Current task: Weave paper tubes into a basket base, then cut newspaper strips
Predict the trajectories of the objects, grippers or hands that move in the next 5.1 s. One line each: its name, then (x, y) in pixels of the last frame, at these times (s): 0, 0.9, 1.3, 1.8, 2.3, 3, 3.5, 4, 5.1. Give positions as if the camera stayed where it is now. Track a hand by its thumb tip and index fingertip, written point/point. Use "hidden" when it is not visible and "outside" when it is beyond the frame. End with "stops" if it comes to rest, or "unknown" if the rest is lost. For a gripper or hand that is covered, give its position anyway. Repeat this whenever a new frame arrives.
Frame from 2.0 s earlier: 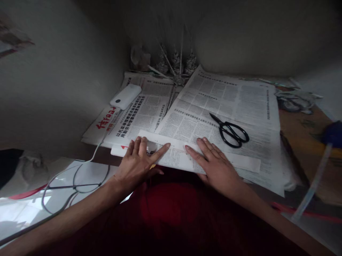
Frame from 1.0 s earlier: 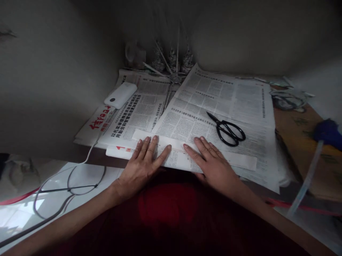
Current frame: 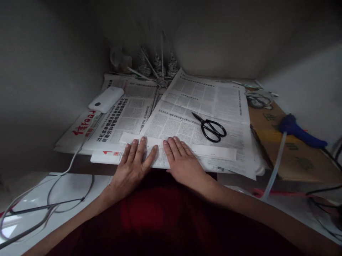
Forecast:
folded newspaper strip: (176, 146) (181, 146) (180, 148) (180, 146) (173, 145) (174, 147) (180, 147) (185, 146) (187, 141)
left hand: (149, 163)/(159, 148) (148, 159)/(159, 144) (149, 167)/(138, 139) (150, 170)/(148, 147) (153, 166)/(157, 148) (156, 162)/(152, 139) (157, 170)/(147, 135) (145, 143)/(150, 138) (157, 132)/(159, 129)
right hand: (166, 166)/(162, 143) (170, 176)/(165, 150) (165, 173)/(158, 149) (165, 173)/(159, 150) (161, 173)/(158, 146) (196, 170)/(211, 143) (214, 171)/(224, 148) (227, 164)/(230, 145) (229, 161)/(220, 157)

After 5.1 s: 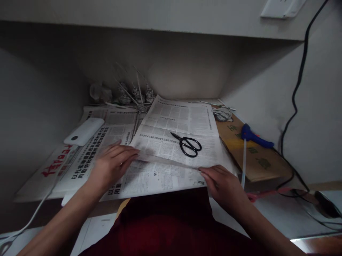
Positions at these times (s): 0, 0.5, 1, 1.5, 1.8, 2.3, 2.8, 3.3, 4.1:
black scissors: (187, 144) (187, 144) (185, 144) (207, 178) (203, 185) (201, 183) (208, 177) (213, 181) (217, 188)
folded newspaper strip: (166, 161) (175, 152) (168, 145) (166, 123) (172, 124) (174, 126) (179, 133) (180, 135) (181, 141)
left hand: (136, 158)/(139, 155) (184, 155)/(182, 155) (178, 151)/(175, 154) (174, 116)/(172, 126) (177, 113)/(175, 123) (181, 121)/(178, 128) (198, 150)/(195, 140) (197, 154)/(196, 147) (197, 154)/(195, 156)
right hand: (204, 173)/(198, 170) (191, 168)/(189, 176) (190, 149)/(192, 146) (200, 190)/(199, 185) (204, 195)/(196, 192) (199, 186)/(195, 188) (217, 169)/(195, 180) (231, 173)/(199, 187) (218, 174)/(199, 193)

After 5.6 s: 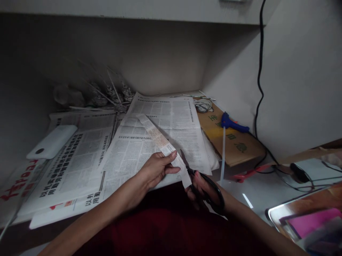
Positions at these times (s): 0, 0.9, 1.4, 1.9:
black scissors: (199, 183) (206, 189) stops
folded newspaper strip: (165, 147) (167, 150) stops

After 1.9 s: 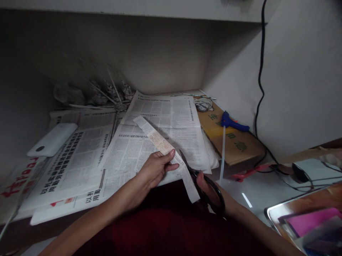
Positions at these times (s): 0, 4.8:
black scissors: (203, 186) (195, 179)
right hand: (195, 174)/(192, 194) (192, 167)/(185, 189)

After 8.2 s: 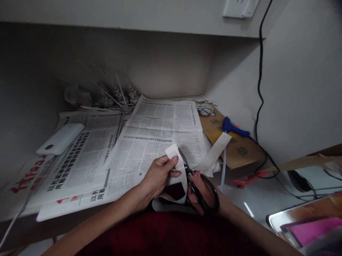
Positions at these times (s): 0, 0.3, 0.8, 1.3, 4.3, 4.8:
black scissors: (196, 184) (197, 184) (200, 189) (197, 186) (187, 179) (187, 177)
folded newspaper strip: (177, 169) (176, 171) (175, 169) (175, 171) hidden (44, 118)
left hand: (180, 158)/(182, 157) (177, 155)/(177, 156) (168, 149)/(170, 153) (176, 157)/(178, 163) unknown
right hand: (194, 170)/(187, 192) (195, 170)/(188, 193) (193, 181)/(191, 195) (190, 178)/(187, 194) (180, 178)/(189, 188) unknown

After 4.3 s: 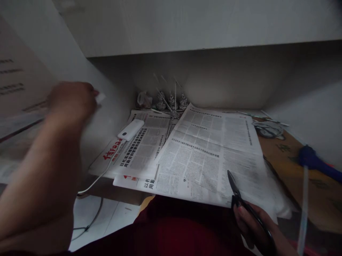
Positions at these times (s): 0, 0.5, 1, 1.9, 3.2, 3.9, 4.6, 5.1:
black scissors: (245, 211) (244, 208) (244, 205) hidden (276, 153) stops
folded newspaper strip: hidden (125, 113) (131, 118) stops
large newspaper sheet: (211, 153) (211, 153) (211, 153) (211, 153) (210, 150) (208, 152) (209, 149) (202, 150)

